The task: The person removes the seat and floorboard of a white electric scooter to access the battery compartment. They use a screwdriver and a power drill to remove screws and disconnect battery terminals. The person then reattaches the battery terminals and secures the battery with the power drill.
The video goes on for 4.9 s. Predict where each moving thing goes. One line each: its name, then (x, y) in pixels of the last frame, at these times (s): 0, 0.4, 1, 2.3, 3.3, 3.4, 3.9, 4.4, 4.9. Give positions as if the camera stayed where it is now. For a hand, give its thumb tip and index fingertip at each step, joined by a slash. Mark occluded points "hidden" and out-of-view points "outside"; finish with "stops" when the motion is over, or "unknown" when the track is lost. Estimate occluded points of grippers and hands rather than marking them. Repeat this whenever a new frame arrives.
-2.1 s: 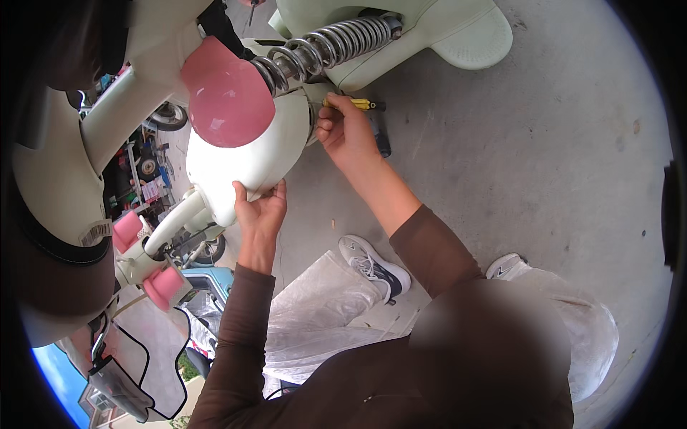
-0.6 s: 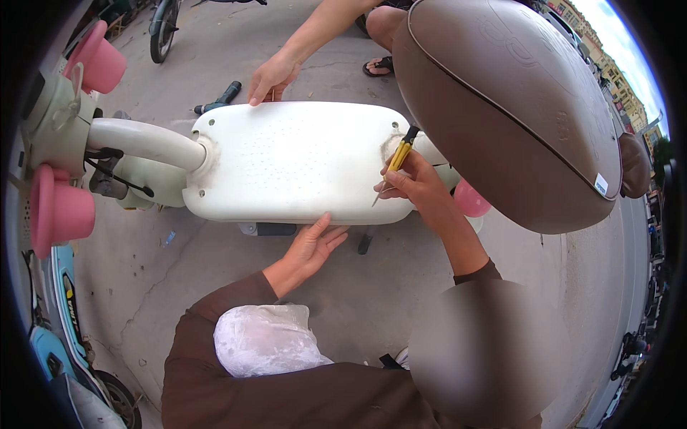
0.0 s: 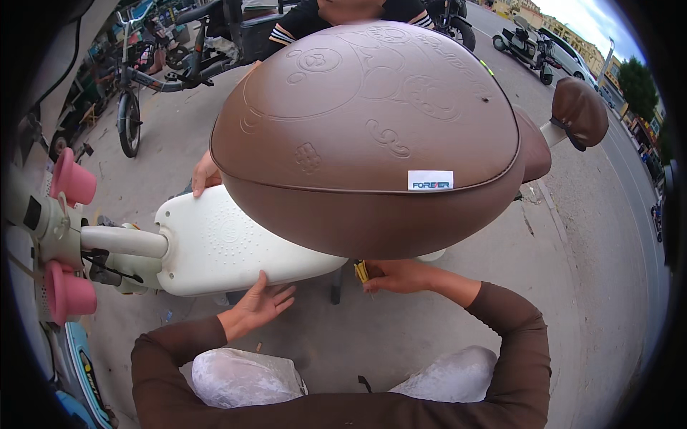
yellow-handled screwdriver: (362, 271) (404, 272) (478, 270) (397, 66) (349, 186) (350, 188) (342, 189) (344, 192) (334, 201)
white plastic scooter floorboard cover: (242, 245) hidden hidden hidden (251, 264) (250, 262) (256, 259) stops
right hand: (366, 286)/(360, 275) (376, 300)/(358, 286) (470, 281)/(456, 281) (398, 65)/(396, 71) (338, 192)/(341, 198) (340, 193)/(341, 198) (335, 196)/(336, 201) (335, 200)/(337, 204) (329, 196)/(333, 208)

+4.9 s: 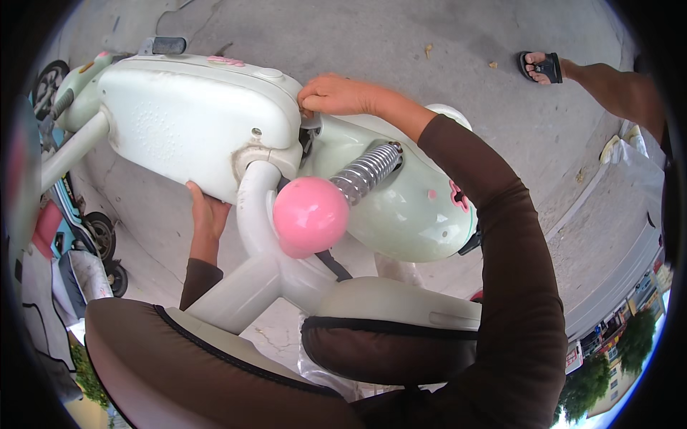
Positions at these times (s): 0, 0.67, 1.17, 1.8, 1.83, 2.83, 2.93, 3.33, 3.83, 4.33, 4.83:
yellow-handled screwdriver: (311, 110) (349, 99) (330, 94) (351, 114) (351, 112) hidden hidden hidden hidden hidden (211, 60)
white plastic scooter floorboard cover: (199, 123) (200, 126) (201, 124) (204, 126) (204, 124) (206, 122) (207, 121) (204, 117) (201, 119) (188, 122) (183, 126)
left hand: (187, 179)/(211, 168) (185, 183)/(209, 168) (204, 189)/(229, 171) (211, 190)/(232, 172) (212, 189)/(234, 172) (236, 187)/(245, 182) (238, 188)/(244, 183) (220, 200)/(243, 179) (232, 195)/(254, 183) (203, 187)/(233, 173) (145, 151)/(173, 143)
right hand: (306, 106)/(306, 115) (314, 112)/(321, 118) (306, 106)/(316, 113) (315, 112)/(325, 120) (316, 112)/(327, 121) (324, 105)/(336, 113) (325, 108)/(338, 113) (340, 102)/(358, 109) (260, 67)/(292, 77) (189, 63)/(237, 66) (180, 78)/(235, 69)

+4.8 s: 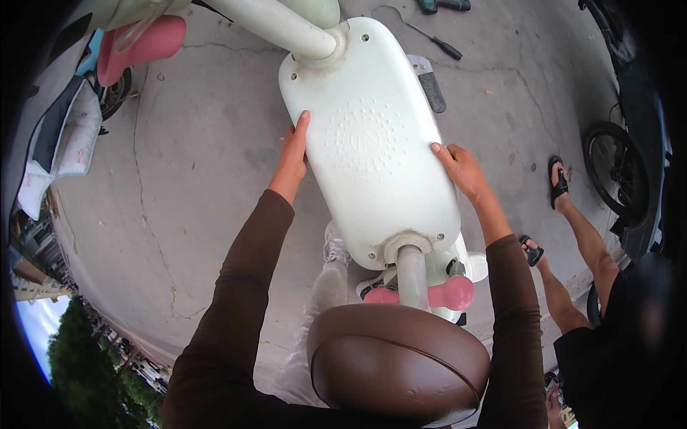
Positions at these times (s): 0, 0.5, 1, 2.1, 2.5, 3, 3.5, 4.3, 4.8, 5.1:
yellow-handled screwdriver: (449, 156) (461, 165) (449, 113) (442, 99) (440, 98) (440, 104) (444, 119) (336, 129) (308, 191) (485, 203)
white plastic scooter floorboard cover: (369, 145) (370, 148) (369, 141) (365, 143) (370, 142) (366, 140) (350, 169) (272, 166) (206, 231) (205, 237)
left hand: (305, 112)/(310, 120) (302, 115)/(307, 118) (306, 114)/(311, 119) (298, 114)/(314, 121) (271, 57)/(288, 72) (285, 48)/(292, 54) (247, 30)/(258, 41) (167, 84)/(174, 97) (118, 190)/(111, 208) (165, 240)/(152, 252)
right hand: (432, 144)/(442, 166) (436, 152)/(452, 173) (418, 76)/(430, 106) (418, 60)/(423, 89) (416, 63)/(421, 90) (416, 60)/(415, 89) (398, 42)/(395, 71) (302, 123)/(321, 146) (273, 214)/(297, 206) (467, 129)/(436, 154)

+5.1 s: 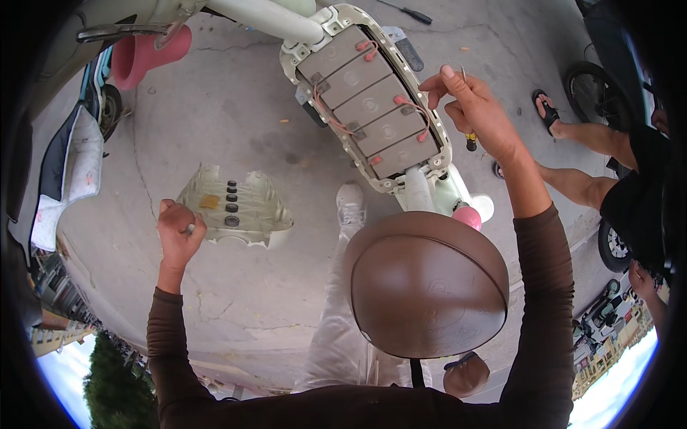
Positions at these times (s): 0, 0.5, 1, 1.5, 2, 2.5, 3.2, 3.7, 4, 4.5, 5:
yellow-handled screwdriver: (469, 124) (419, 119) (495, 107) outside (388, 334) (414, 314) (408, 297) (399, 301) (353, 325) (322, 360) (311, 372)
white plastic scooter floorboard cover: (234, 206) (242, 204) (237, 217) (286, 271) (364, 285) (387, 274) (381, 261) (377, 251) stops
left hand: (197, 215)/(185, 228) (224, 220)/(212, 232) (216, 244)/(207, 254) (271, 300)/(259, 306) (382, 293)/(369, 289) (412, 291)/(415, 267) (395, 243)/(395, 226) (361, 251)/(359, 239) (331, 306)/(336, 306) (327, 359)/(329, 354) (315, 368)/(322, 368)
right hand: (441, 70)/(423, 95) (419, 126)/(417, 123) (482, 92)/(462, 79) outside (401, 322)/(403, 310) (429, 301)/(427, 295) (426, 289)/(429, 280) (412, 296)/(419, 285) (372, 310)/(359, 296) (328, 366)/(323, 349) (321, 363)/(320, 361)

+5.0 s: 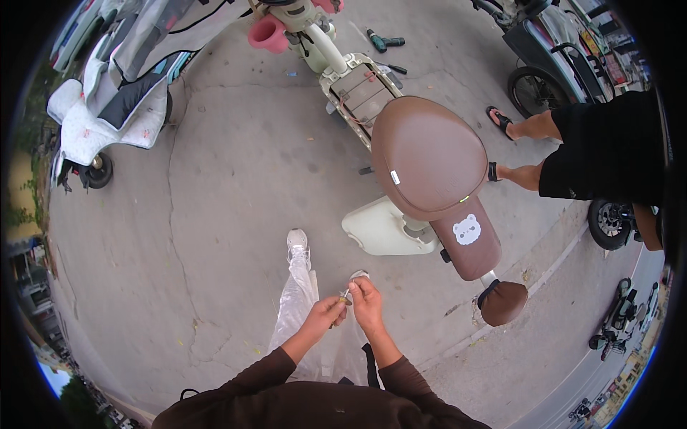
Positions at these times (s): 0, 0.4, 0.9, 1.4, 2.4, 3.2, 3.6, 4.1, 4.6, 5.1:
yellow-handled screwdriver: (338, 308) (283, 287) (264, 277) (286, 249) (264, 208) (254, 210) (253, 211) (265, 209) (382, 155) (382, 155)
left hand: (343, 303)/(350, 306) (281, 264)/(288, 272) (261, 261)/(273, 261) (277, 231)/(287, 228) (349, 119)/(349, 122) (375, 149)/(374, 151) (381, 153)/(372, 156) (380, 151)/(375, 157) (367, 150)/(372, 149) (350, 158)/(354, 161)
right hand: (351, 283)/(350, 287) (303, 272)/(302, 267) (262, 253)/(259, 260) (290, 232)/(284, 233) (278, 200)/(278, 196) (265, 203)/(264, 200) (265, 202)/(263, 199) (276, 201)/(275, 199) (382, 157)/(384, 156) (382, 154)/(382, 155)

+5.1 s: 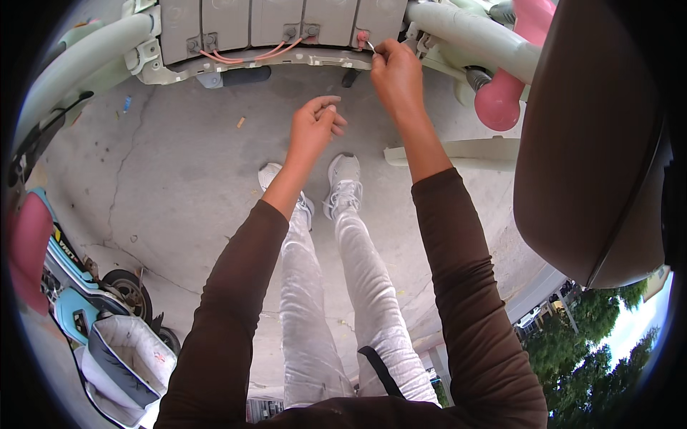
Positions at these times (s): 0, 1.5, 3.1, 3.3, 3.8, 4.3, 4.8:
yellow-handled screwdriver: (379, 55) (362, 89) (308, 264) (311, 258) (307, 275) stops
left hand: (333, 108)/(340, 100) (343, 246)/(348, 243) (300, 251)/(312, 242) (262, 181)/(274, 176) (229, 54)/(236, 55) (218, 58)/(227, 53) (221, 54)/(233, 56)
right hand: (378, 55)/(378, 54) (361, 58)/(361, 57) (308, 242)/(309, 240) (320, 235)/(319, 231) (315, 253)/(313, 252) (310, 253)/(308, 253) (310, 254)/(308, 254)

